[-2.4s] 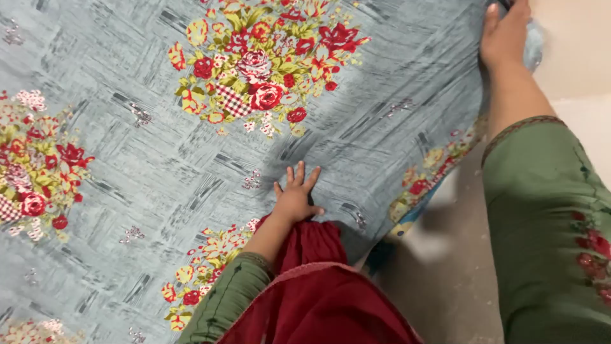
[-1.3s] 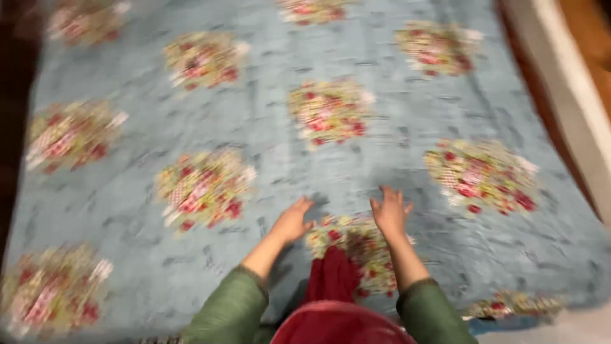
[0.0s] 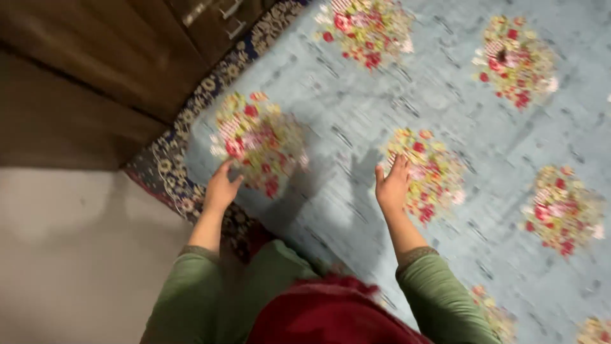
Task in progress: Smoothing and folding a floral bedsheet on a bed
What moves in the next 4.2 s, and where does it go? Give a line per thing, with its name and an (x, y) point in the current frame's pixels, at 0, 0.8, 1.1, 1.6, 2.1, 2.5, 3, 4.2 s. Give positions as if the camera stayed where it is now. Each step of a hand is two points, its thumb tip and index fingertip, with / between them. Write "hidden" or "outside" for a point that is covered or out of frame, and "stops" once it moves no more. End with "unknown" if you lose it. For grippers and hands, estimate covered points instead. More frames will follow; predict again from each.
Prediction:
blue floral bedsheet: (430, 143) (379, 137) (380, 152) (362, 173) (359, 194) (396, 210) (422, 234) (472, 264)
left hand: (243, 176)/(235, 161) (267, 86)/(260, 72) (275, 74)/(265, 57) (305, 83)/(298, 66) (346, 107)/(346, 89) (448, 212)/(457, 197) (452, 208)/(455, 186) (522, 254)/(524, 231)
right hand: (378, 167)/(399, 155) (361, 117)/(378, 113) (345, 97)/(361, 81) (393, 155)/(410, 144) (426, 198)/(445, 189) (507, 274)/(521, 282) (530, 294)/(550, 298) outside

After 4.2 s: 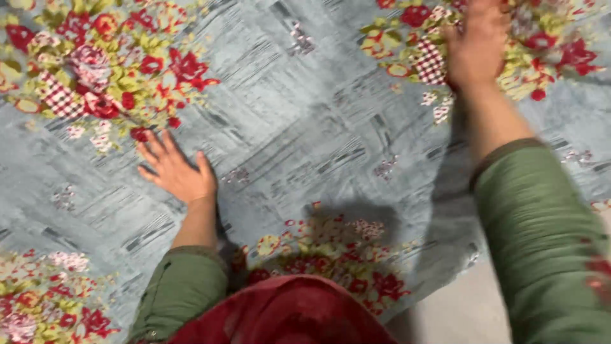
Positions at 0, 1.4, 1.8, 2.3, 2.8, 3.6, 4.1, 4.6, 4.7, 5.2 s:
blue floral bedsheet: (277, 143) hidden (324, 52) (309, 50) outside hidden hidden hidden outside outside
left hand: (203, 149)/(163, 128) (352, 72)/(333, 38) (353, 76)/(331, 42) (225, 42)/(192, 35) outside unknown

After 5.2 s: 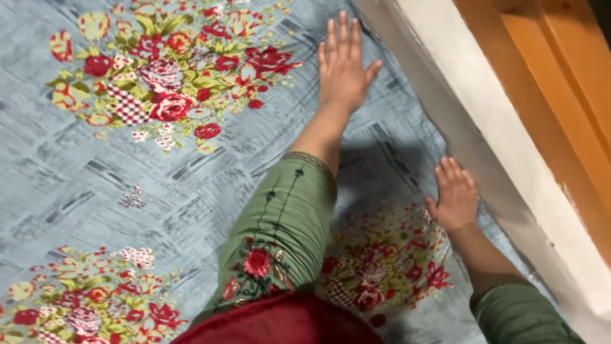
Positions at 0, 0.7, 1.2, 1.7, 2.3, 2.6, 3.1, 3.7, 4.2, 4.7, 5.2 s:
blue floral bedsheet: (200, 172) (200, 172) (145, 152) (129, 137) (108, 137) (100, 131) outside outside outside stops
left hand: (379, 61)/(353, 19) (356, 40)/(348, 12) outside outside outside outside outside outside outside (85, 42)/outside outside
right hand: (426, 195)/(437, 167) (388, 148)/(386, 131) (307, 46)/outside (278, 57)/(277, 23) (258, 73)/(250, 44) (240, 44)/(234, 18) outside outside outside outside (269, 69)/(253, 24)

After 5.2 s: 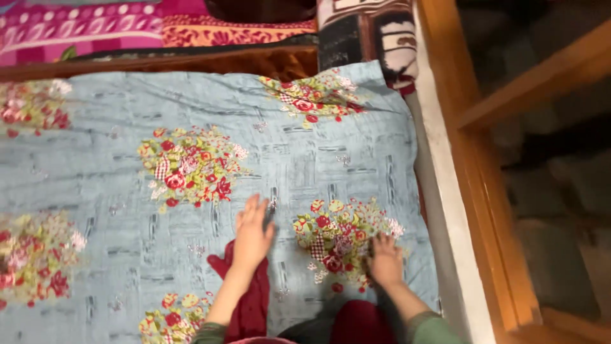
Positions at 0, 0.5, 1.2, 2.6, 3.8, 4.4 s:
blue floral bedsheet: (205, 205) (205, 205) (205, 205) (205, 205) (220, 151) (227, 140)
folded Delish-print blanket: (368, 38) (368, 38) (368, 38) (362, 23) hidden (382, 24)
left hand: (273, 225)/(268, 201) (334, 200)/(326, 174) (239, 111)/(231, 72) (262, 93)/(254, 73) (344, 70)/(343, 73) (351, 37)/(351, 41)
right hand: (369, 258)/(373, 234) (391, 197)/(397, 176) (319, 108)/(330, 74) (395, 79)/(414, 89) unknown

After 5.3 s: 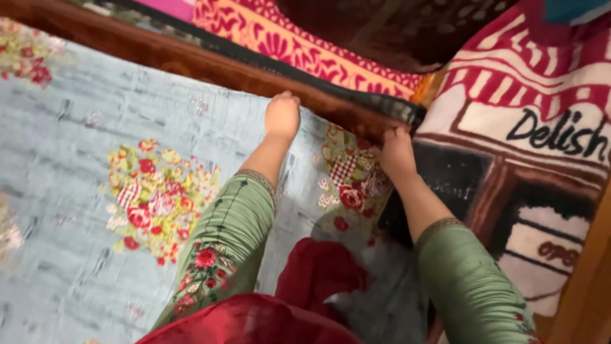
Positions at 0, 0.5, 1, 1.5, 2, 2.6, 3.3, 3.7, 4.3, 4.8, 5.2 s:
blue floral bedsheet: (153, 201) (133, 200) (92, 241) stops
left hand: (292, 106)/(295, 110) (302, 134)/(301, 113) (185, 219)/(165, 186) outside outside (17, 61)/outside unknown
right hand: (371, 150)/(390, 136) (378, 145)/(390, 135) (351, 155)/(367, 143) outside outside (114, 17)/outside unknown

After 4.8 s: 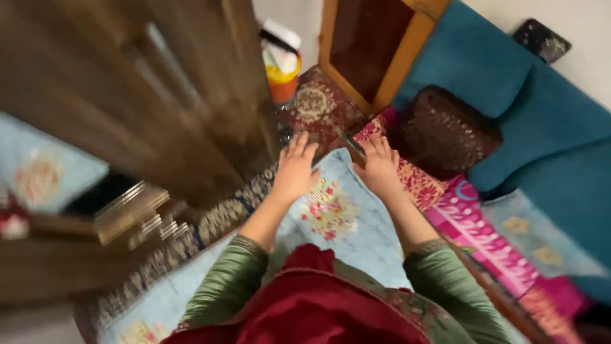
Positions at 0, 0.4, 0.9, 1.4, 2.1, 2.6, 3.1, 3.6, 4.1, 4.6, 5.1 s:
blue floral bedsheet: (305, 234) (305, 234) (305, 234) (305, 234) (305, 234) (305, 234) (305, 234) (305, 234) (305, 234) (323, 218) (345, 218)
left hand: (319, 171)/(316, 144) (346, 119)/(355, 96) (405, 133)/(423, 121) (417, 216)/(438, 222) (384, 166)/(399, 171) (366, 179)/(378, 186) (352, 183)/(362, 190) (371, 167)/(379, 176) (375, 148)/(381, 157) (358, 151)/(362, 163) (347, 156)/(348, 162)
right hand: (353, 165)/(364, 141) (370, 138)/(390, 121) (413, 153)/(434, 150) (406, 234)/(421, 246) (361, 198)/(365, 211) (337, 193)/(339, 205) (315, 209)/(317, 221) (337, 179)/(338, 189) (340, 157)/(344, 164) (351, 155)/(351, 166) (351, 143)/(352, 156)

